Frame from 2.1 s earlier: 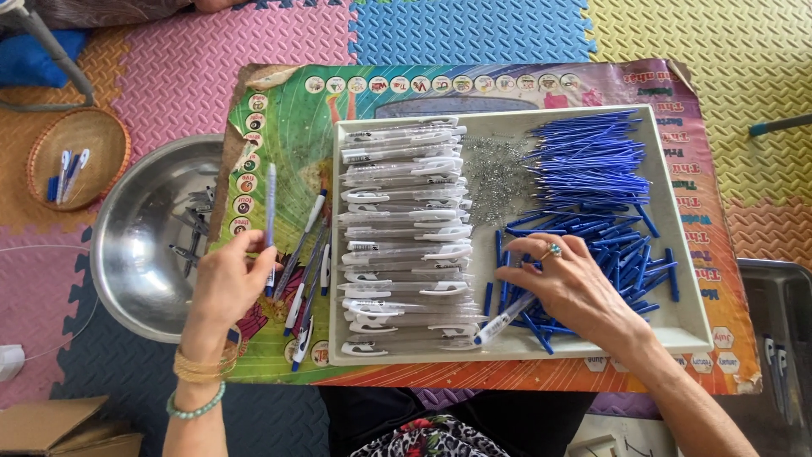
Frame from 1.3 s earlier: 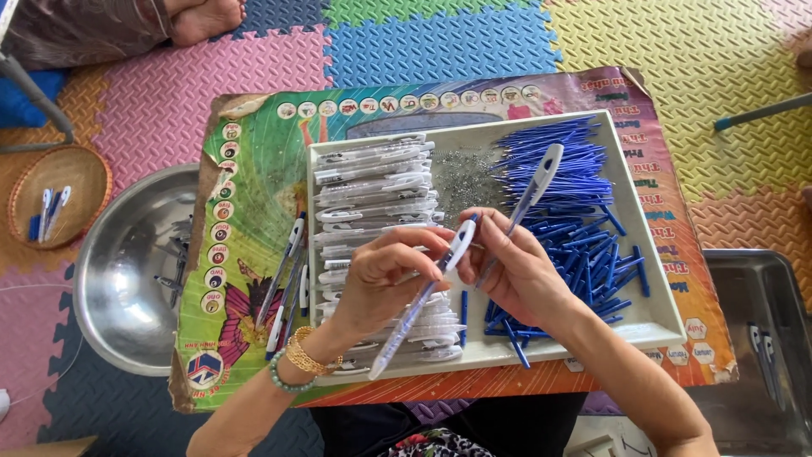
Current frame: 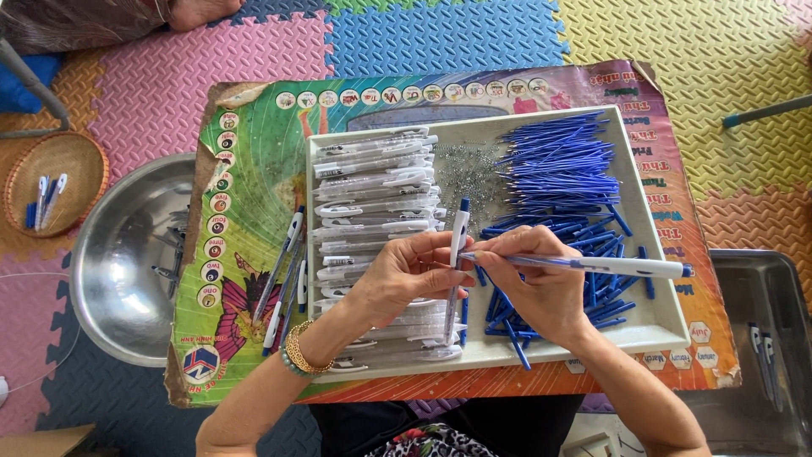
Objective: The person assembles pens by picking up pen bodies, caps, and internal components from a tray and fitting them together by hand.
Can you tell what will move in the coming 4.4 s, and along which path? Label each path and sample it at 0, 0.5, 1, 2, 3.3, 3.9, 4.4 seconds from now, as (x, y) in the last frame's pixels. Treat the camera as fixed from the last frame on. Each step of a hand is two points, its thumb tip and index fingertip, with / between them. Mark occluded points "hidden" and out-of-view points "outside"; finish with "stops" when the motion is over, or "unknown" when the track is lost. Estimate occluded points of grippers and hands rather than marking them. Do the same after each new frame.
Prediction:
white and blue click pen: (577, 263) (571, 267) (501, 346) (603, 165) (644, 124) (675, 109) (662, 116)
clear pen with white clip: (455, 269) (454, 267) (448, 256) (431, 314) (481, 185) (398, 186) hidden
clear pen with white clip: (279, 263) (279, 263) (279, 263) (279, 263) (279, 263) (279, 263) (281, 243)
left hand: (462, 280)/(472, 237) (460, 275)/(469, 236) (456, 263)/(458, 231) (446, 316)/(477, 245) (498, 198)/(503, 181) (424, 189)/(433, 177) (310, 188)/(312, 158)
right hand: (478, 258)/(489, 251) (473, 256)/(485, 250) (456, 272)/(456, 270) (572, 182)/(557, 201) (591, 149)/(576, 159) (632, 131)/(640, 114) (619, 136)/(606, 139)

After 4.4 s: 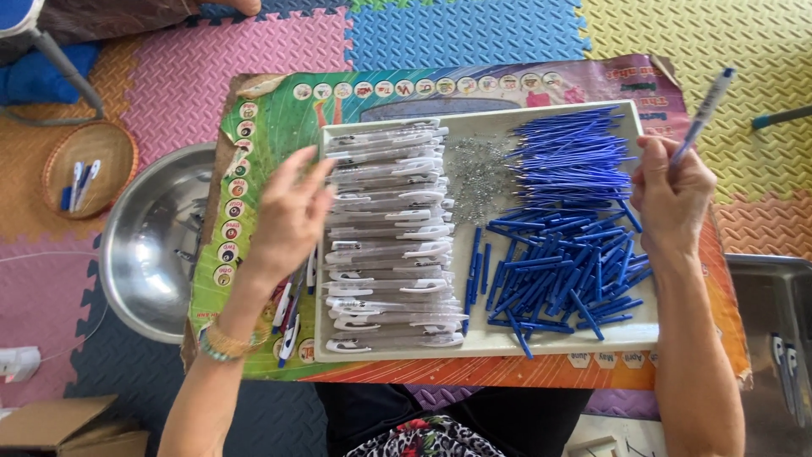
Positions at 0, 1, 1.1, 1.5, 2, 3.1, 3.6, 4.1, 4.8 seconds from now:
white and blue click pen: (698, 123) (670, 144) (671, 144) (669, 144) (635, 161) (591, 250) (588, 251) (645, 234) (671, 140)
clear pen with white clip: (312, 233) (303, 214) (305, 213) (305, 216) (320, 221) (462, 247) (458, 254) (461, 260) (455, 316)
left hand: (332, 189)/(335, 158) (312, 221)/(315, 210) (317, 221)/(318, 206) (314, 221)/(315, 205) (359, 223)/(373, 191) (475, 259)/(486, 214) (478, 263)/(483, 219) (474, 271)/(486, 232) (467, 314)/(502, 240)
right hand: (651, 142)/(637, 145) (638, 150)/(607, 175) (637, 150)/(607, 175) (641, 149)/(601, 179) (583, 162)/(552, 192) (487, 240)/(505, 230) (485, 241)/(500, 236) (534, 215)/(526, 243) (617, 162)/(596, 174)

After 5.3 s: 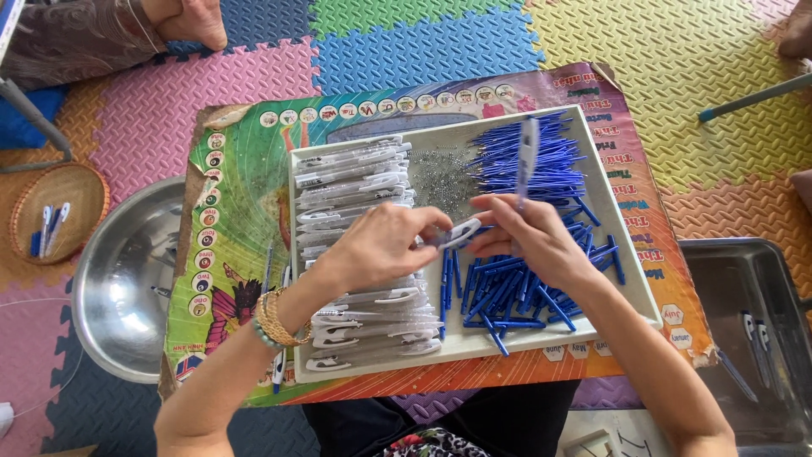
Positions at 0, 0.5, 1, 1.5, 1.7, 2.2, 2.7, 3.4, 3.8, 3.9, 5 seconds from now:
white and blue click pen: (524, 171) (509, 171) (549, 150) (541, 150) (540, 149) (539, 151) (582, 134) (629, 121) (566, 130) (520, 140) (541, 196)
clear pen with white clip: (438, 241) (405, 199) (343, 193) (341, 273) (350, 281) hidden hidden hidden hidden hidden hidden
clear pen with white clip: (258, 300) (258, 300) (258, 300) (258, 300) (258, 300) (258, 300) (258, 300) (251, 293) (207, 246) (254, 241) (407, 240)
thin blue ink refill: hidden (468, 210) (481, 185) (476, 187) (474, 188) (468, 198) hidden hidden hidden hidden hidden
left hand: (436, 249)/(451, 231) (392, 205)/(412, 210) (358, 204)/(354, 153) (318, 256)/(285, 235) (336, 275)/(321, 254) (363, 281)/(347, 237) (429, 199)/(430, 204) (262, 294)/(257, 274) (279, 238)/(272, 230) (320, 231)/(302, 219) (428, 244)/(432, 215)
right hand: (495, 203)/(472, 204) (481, 210)/(472, 205) (518, 183)/(512, 178) (513, 183)/(507, 180) (512, 184)/(506, 181) (509, 186)/(502, 183) (552, 157)/(547, 165) (590, 137)/(565, 160) (527, 160)/(499, 184) (494, 169)/(460, 187) (460, 217)/(462, 220)

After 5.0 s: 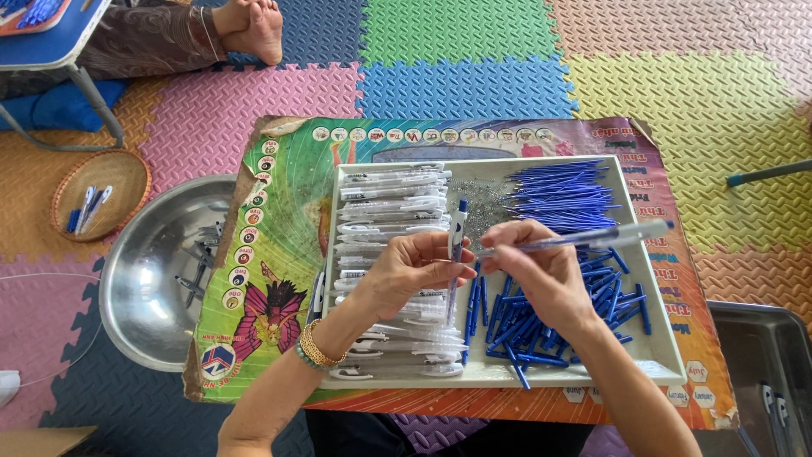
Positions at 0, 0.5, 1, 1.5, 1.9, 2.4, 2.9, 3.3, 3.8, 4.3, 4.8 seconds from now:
white and blue click pen: (577, 239) (564, 262) (566, 272) (563, 274) (496, 349) (555, 233) (656, 179) (558, 212) (670, 166) (676, 171) (619, 176)
clear pen with white clip: (455, 263) (458, 267) (458, 271) (458, 274) (452, 274) (455, 309) (436, 336) (438, 313) (439, 230) (487, 213) (389, 231)
left hand: (461, 271)/(467, 244) (466, 279)/(470, 247) (468, 278)/(472, 248) (467, 282)/(472, 252) (465, 275)/(469, 254) (467, 311)/(483, 261) (450, 334)/(488, 269) (458, 311)/(493, 254) (449, 223)/(454, 226) (500, 228)/(497, 222) (366, 227)/(360, 210)
right hand: (497, 249)/(497, 251) (475, 262)/(481, 251) (475, 262)/(481, 255) (474, 264)/(480, 255) (462, 282)/(459, 283) (497, 239)/(483, 234) (608, 201)/(583, 227) (529, 239)/(509, 239) (627, 184)/(610, 192) (631, 188)/(613, 196) (591, 199)/(581, 196)

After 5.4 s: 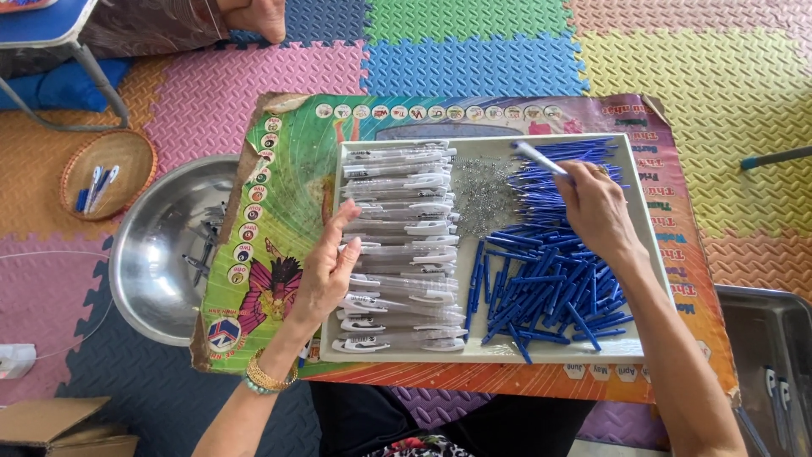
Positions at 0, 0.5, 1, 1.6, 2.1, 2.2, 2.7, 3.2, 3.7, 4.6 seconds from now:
white and blue click pen: (553, 168) (573, 170) (610, 186) (580, 212) (635, 247) (639, 266) (605, 274) (550, 359) (589, 243) (622, 225)
clear pen with white clip: hidden (299, 322) (320, 232) (467, 245) (472, 267) (475, 260) (486, 267) (482, 269) (479, 297) (407, 311)
left hand: (358, 242)/(358, 208) (308, 282)/(305, 261) (303, 221)/(305, 194) (449, 271)/(447, 250) (487, 277)/(502, 248) (485, 268)/(496, 242) (499, 275)/(506, 239) (498, 274)/(500, 243) (492, 306)/(509, 273) (416, 322)/(460, 285)
right hand: (560, 178)/(559, 168) (571, 183)/(572, 166) (567, 203)/(550, 213) (549, 224)/(526, 221) (568, 240)/(542, 239) (554, 255)/(551, 253) (511, 261)/(523, 255) (494, 285)/(491, 282) (532, 246)/(516, 245) (594, 243)/(579, 260)

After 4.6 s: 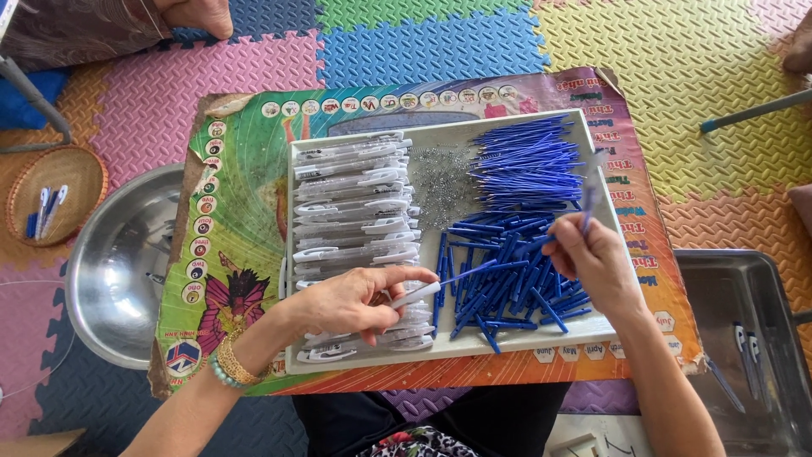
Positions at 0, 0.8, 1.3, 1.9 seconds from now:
white and blue click pen: (590, 201) (578, 181) (587, 179) (587, 173)
clear pen with white clip: (381, 310) (376, 220) (372, 198) (334, 183)
thin blue ink refill: (472, 272) (519, 200) hidden hidden
left hand: (392, 320)/(434, 277) (386, 222)/(393, 228) (388, 210)/(403, 213) (318, 178)/(291, 163)
right hand: (564, 221)/(551, 239) (555, 197)/(548, 193) (564, 190)/(559, 190) (573, 183)/(569, 167)

